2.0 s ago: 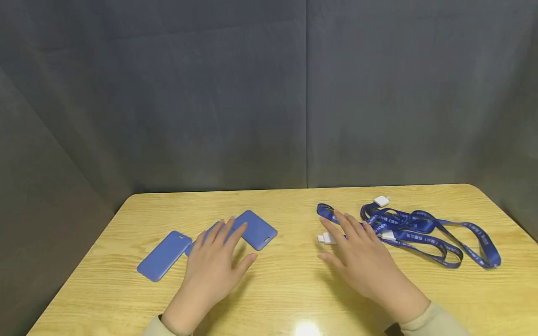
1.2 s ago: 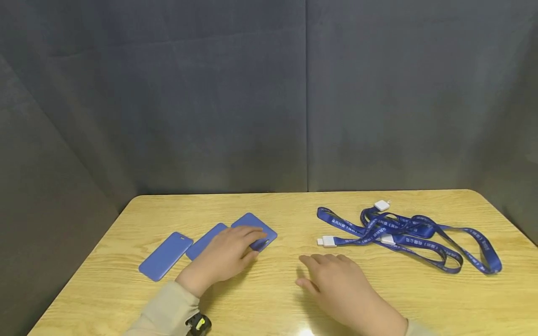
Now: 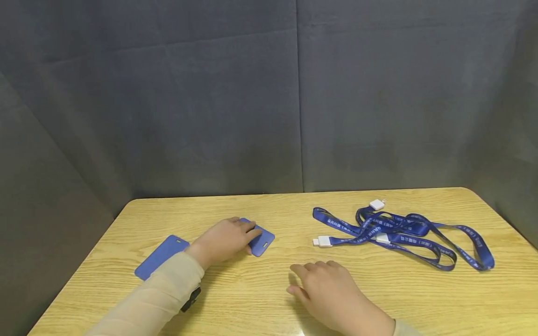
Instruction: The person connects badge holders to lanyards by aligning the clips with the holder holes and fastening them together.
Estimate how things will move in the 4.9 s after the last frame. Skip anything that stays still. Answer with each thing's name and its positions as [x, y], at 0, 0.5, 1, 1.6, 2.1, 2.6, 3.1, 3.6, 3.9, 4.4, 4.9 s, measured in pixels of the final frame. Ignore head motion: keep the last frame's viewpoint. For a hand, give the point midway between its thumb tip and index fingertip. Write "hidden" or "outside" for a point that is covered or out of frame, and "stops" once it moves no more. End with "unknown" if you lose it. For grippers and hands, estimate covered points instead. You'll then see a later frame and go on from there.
blue badge holder: [255, 236] [261, 234] [261, 236] [259, 220] [261, 226] [251, 232] [251, 239] [249, 239] [249, 239] [252, 242] [257, 248]
left hand: [259, 238] [266, 235] [260, 228] [260, 216] [260, 220] [254, 221] [255, 225] [253, 225] [253, 225] [256, 227] [262, 232]
right hand: [291, 273] [292, 272] [291, 273] [293, 272] [293, 270] [295, 264] [312, 243] [321, 233] [315, 232] [321, 241] [325, 239]

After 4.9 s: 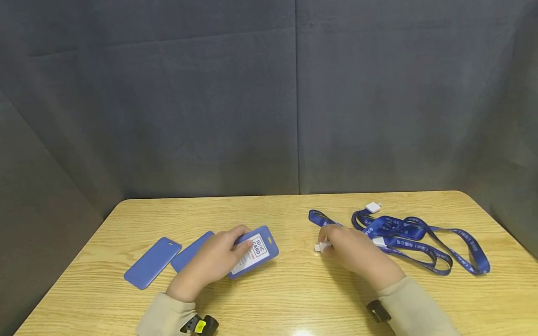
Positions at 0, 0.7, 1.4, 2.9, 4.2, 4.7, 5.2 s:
blue badge holder: [251, 251] [255, 249] [256, 247] [261, 250] [264, 248] stops
blue lanyard with white clip: [398, 227] [396, 229] [389, 230] [376, 231] [371, 233] stops
left hand: [257, 234] [260, 232] [261, 231] [267, 237] [269, 233] stops
right hand: [321, 242] [312, 225] [303, 223] [290, 237] stops

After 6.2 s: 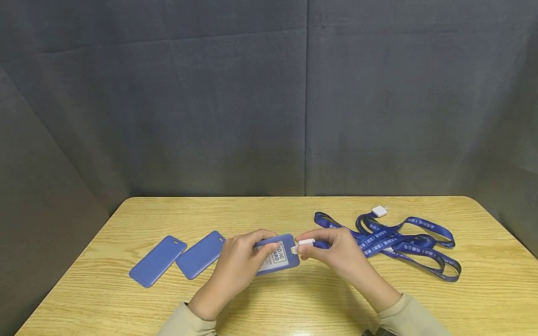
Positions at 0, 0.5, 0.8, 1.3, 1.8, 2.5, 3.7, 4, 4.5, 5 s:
blue badge holder: [272, 255] [271, 256] [270, 255] [271, 256] [274, 256] [271, 253] [244, 232] [247, 227] stops
blue lanyard with white clip: [378, 236] [378, 236] [379, 236] [378, 236] [379, 237] [383, 237] [321, 218] [316, 217] stops
left hand: [280, 238] [279, 239] [279, 239] [280, 239] [281, 238] [274, 233] [240, 216] [241, 217] [243, 223] [241, 222]
right hand: [296, 240] [295, 241] [294, 242] [294, 243] [295, 238] [309, 222] [303, 229] stops

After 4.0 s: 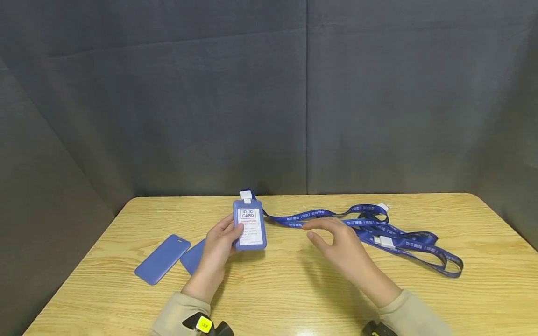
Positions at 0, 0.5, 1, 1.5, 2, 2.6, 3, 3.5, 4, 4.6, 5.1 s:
blue badge holder: [250, 225] [252, 227] [249, 226] [246, 215] [245, 215] [247, 221] stops
blue badge holder: [194, 257] [194, 257] [194, 257] [194, 257] [194, 257] [194, 257] [194, 257] [194, 257] [211, 249] stops
blue lanyard with white clip: [318, 215] [317, 213] [315, 213] [310, 210] [308, 209] stops
left hand: [244, 216] [246, 221] [244, 221] [240, 210] [240, 209] [243, 207] [245, 209] [242, 223] [227, 240] [221, 242] [227, 240]
right hand: [304, 227] [304, 227] [303, 229] [301, 229] [300, 231] [299, 232] [298, 234] [297, 237] [295, 242] [298, 244] [314, 237]

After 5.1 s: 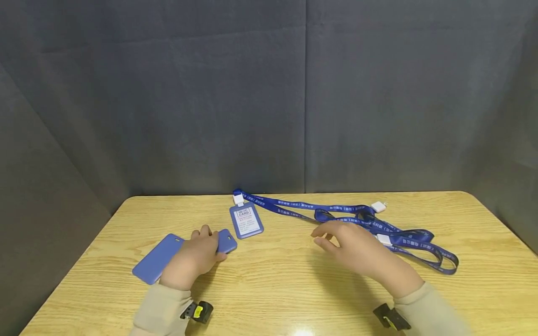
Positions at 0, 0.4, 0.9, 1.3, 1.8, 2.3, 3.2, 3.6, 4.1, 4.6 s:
blue badge holder: [215, 246] [215, 238] [210, 231] [219, 232] [240, 242] [242, 244] [238, 249] stops
blue lanyard with white clip: [416, 245] [416, 245] [416, 245] [416, 245] [398, 246] [396, 246] [403, 237] [416, 234] [429, 225] [423, 231]
left hand: [225, 239] [224, 230] [216, 221] [227, 219] [250, 227] [252, 230] [250, 233] stops
right hand: [312, 235] [333, 227] [363, 227] [379, 231] [381, 231] [377, 236] [387, 208] [405, 178] [463, 154] unknown

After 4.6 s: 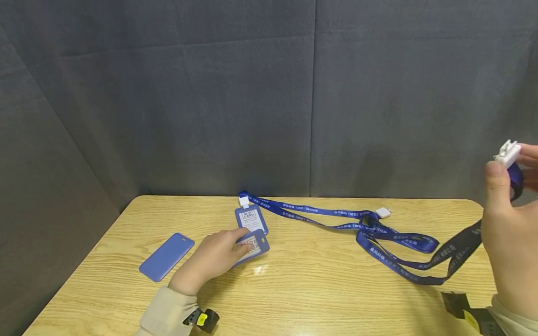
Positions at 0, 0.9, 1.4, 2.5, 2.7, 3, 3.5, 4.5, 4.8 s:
blue badge holder: [246, 247] [251, 246] [253, 248] [258, 249] [258, 249] [260, 250] [267, 251] [275, 257] [274, 258]
blue lanyard with white clip: [427, 235] [414, 248] [383, 242] [390, 258] [388, 256] [384, 254] stops
left hand: [254, 237] [258, 235] [260, 238] [264, 238] [264, 238] [267, 239] [273, 241] [281, 246] [281, 248]

